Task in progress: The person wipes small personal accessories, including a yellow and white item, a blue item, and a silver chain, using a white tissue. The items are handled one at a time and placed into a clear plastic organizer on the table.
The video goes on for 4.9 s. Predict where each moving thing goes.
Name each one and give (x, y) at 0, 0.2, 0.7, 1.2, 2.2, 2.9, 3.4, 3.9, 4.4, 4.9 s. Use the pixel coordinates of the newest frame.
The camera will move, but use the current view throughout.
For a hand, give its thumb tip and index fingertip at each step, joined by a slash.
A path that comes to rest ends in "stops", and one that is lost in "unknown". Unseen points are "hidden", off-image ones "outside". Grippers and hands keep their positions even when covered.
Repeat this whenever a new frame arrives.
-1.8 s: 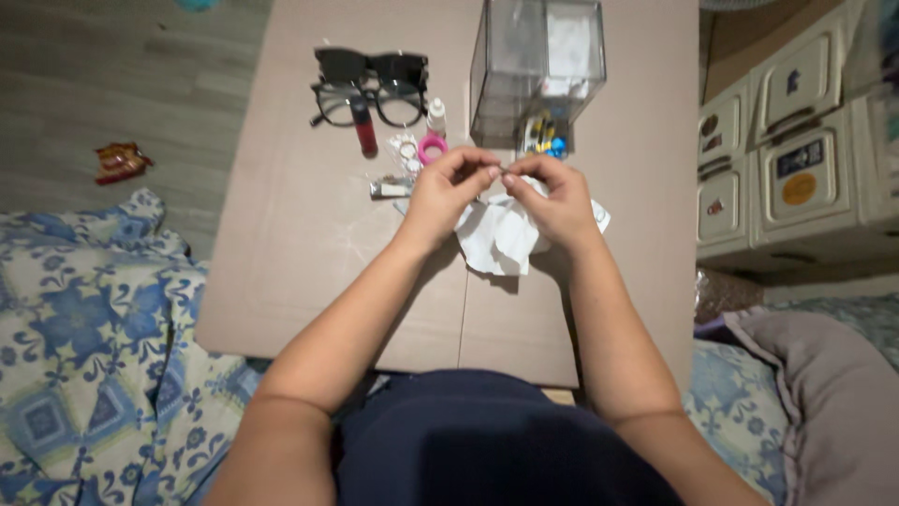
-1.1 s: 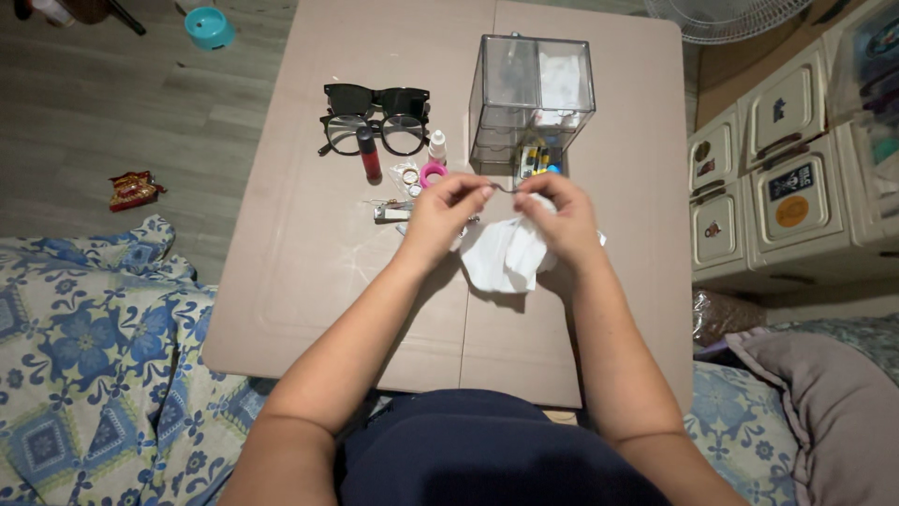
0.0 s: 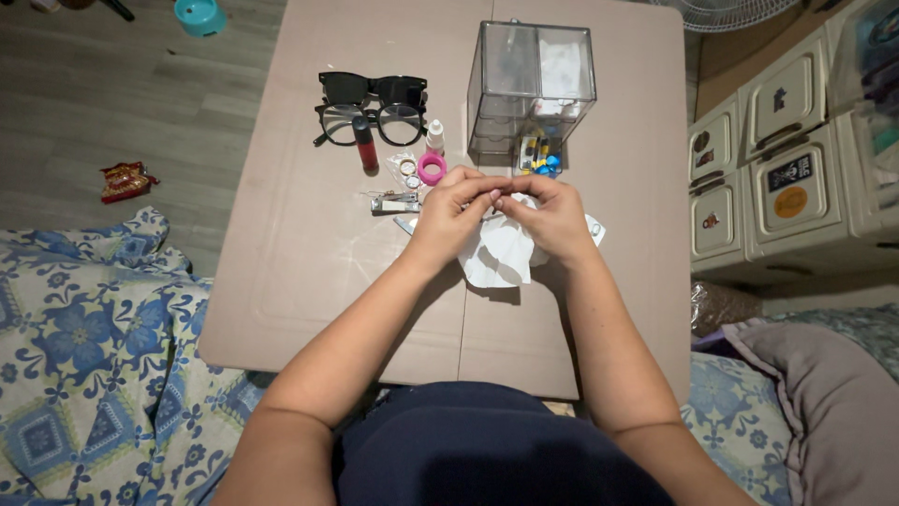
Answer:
white tissue: (497, 252) (498, 252) (521, 236) (495, 255) (523, 248) (503, 252) (522, 245) (523, 244) (505, 244) (497, 230)
bunch of dark metal hair clips: (500, 194) (497, 190) (516, 186) (501, 194) (521, 193) (509, 189) (525, 188) (470, 192) (460, 197) (449, 191)
left hand: (496, 197)/(506, 182) (496, 196)/(498, 175) (499, 203)/(499, 191) (496, 197)/(498, 187) (508, 212)/(512, 198) (500, 196)/(507, 182) (510, 211)/(516, 194) (452, 159)/(463, 167) (452, 165)/(466, 173) (435, 158)/(445, 172)
right hand: (503, 202)/(502, 192) (504, 201)/(503, 194) (538, 177)/(543, 168) (503, 202)/(504, 192) (539, 187)/(542, 180) (508, 199)/(510, 188) (540, 185)/(542, 177) (549, 182)/(552, 173) (519, 186)/(525, 170) (494, 177)/(517, 116)

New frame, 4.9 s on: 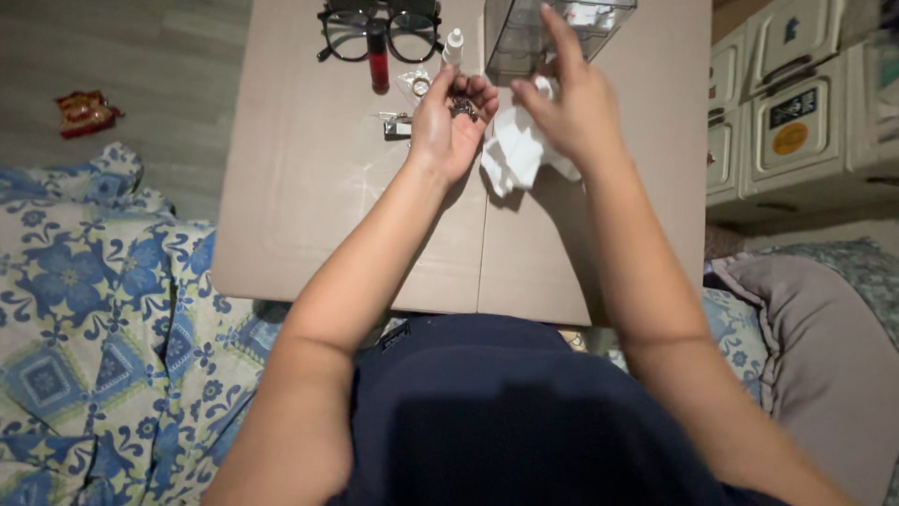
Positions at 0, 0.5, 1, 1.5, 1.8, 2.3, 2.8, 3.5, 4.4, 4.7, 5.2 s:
white tissue: (520, 149) (523, 145) (554, 178) (565, 183) (553, 183) (538, 171) (531, 176) (540, 165) (539, 156) (539, 155) (533, 162)
clear plastic drawer organizer: (548, 25) (540, 31) (592, 33) (593, 37) (577, 49) (534, 72) (539, 42) stops
small clear plastic drawer: (514, 55) (514, 55) (541, 92) (542, 103) (535, 102) (526, 84) (528, 42) stops
bunch of metal rings: (420, 87) (420, 87) (420, 87) (420, 87) hidden hidden hidden (521, 58) (545, 74) (541, 74) (535, 75)
left hand: (448, 67)/(459, 84) (459, 69)/(468, 73) outside (564, 18)/(569, 11) (496, 10)/(490, 20) (448, 40)/(438, 56) (440, 69)/(440, 68) (515, 63)/(508, 53) (532, 82)/(544, 57) (531, 80)/(541, 57) (521, 78)/(531, 65)
right hand: (518, 87)/(550, 9) (520, 77)/(546, 42) (557, 118)/(573, 93) (569, 126)/(576, 107) (548, 127)/(563, 83) (525, 113)/(544, 69) (507, 132)/(514, 128) (522, 107)/(530, 74) (550, 83)/(564, 69) (544, 89)/(557, 74) (541, 92)/(549, 69)

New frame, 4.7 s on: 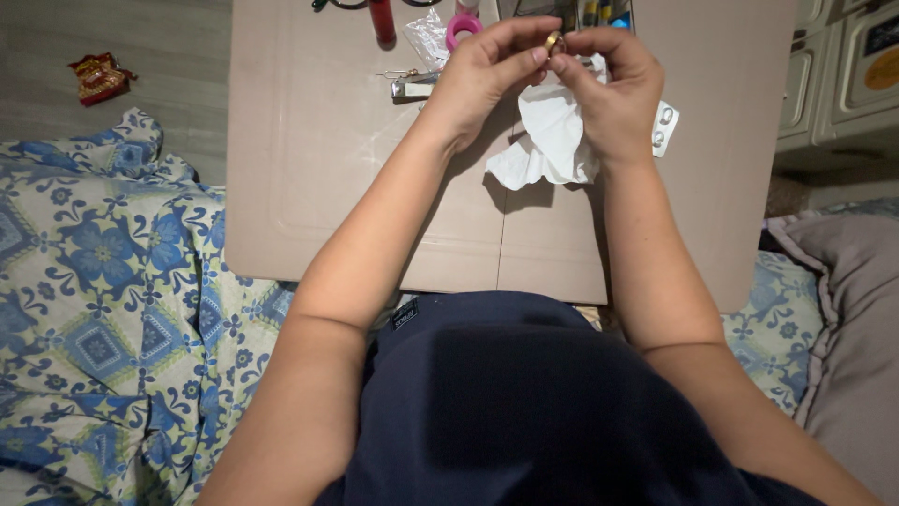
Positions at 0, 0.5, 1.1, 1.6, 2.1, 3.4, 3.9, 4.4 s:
white tissue: (551, 136) (543, 145) (538, 144) (531, 144) (532, 142) (542, 157) stops
left hand: (541, 51)/(555, 21) (529, 49)/(543, 30) (524, 51)/(541, 36) (528, 59)/(540, 40) (526, 58)/(544, 27) (546, 76)/(557, 41) (540, 69)/(547, 30) (538, 69)/(551, 40)
right hand: (557, 60)/(573, 41) (552, 65)/(562, 37) (543, 70)/(549, 44) (542, 71)/(550, 44) (544, 64)/(552, 37) (553, 71)/(566, 49) (549, 72)/(562, 37) (552, 74)/(558, 44)

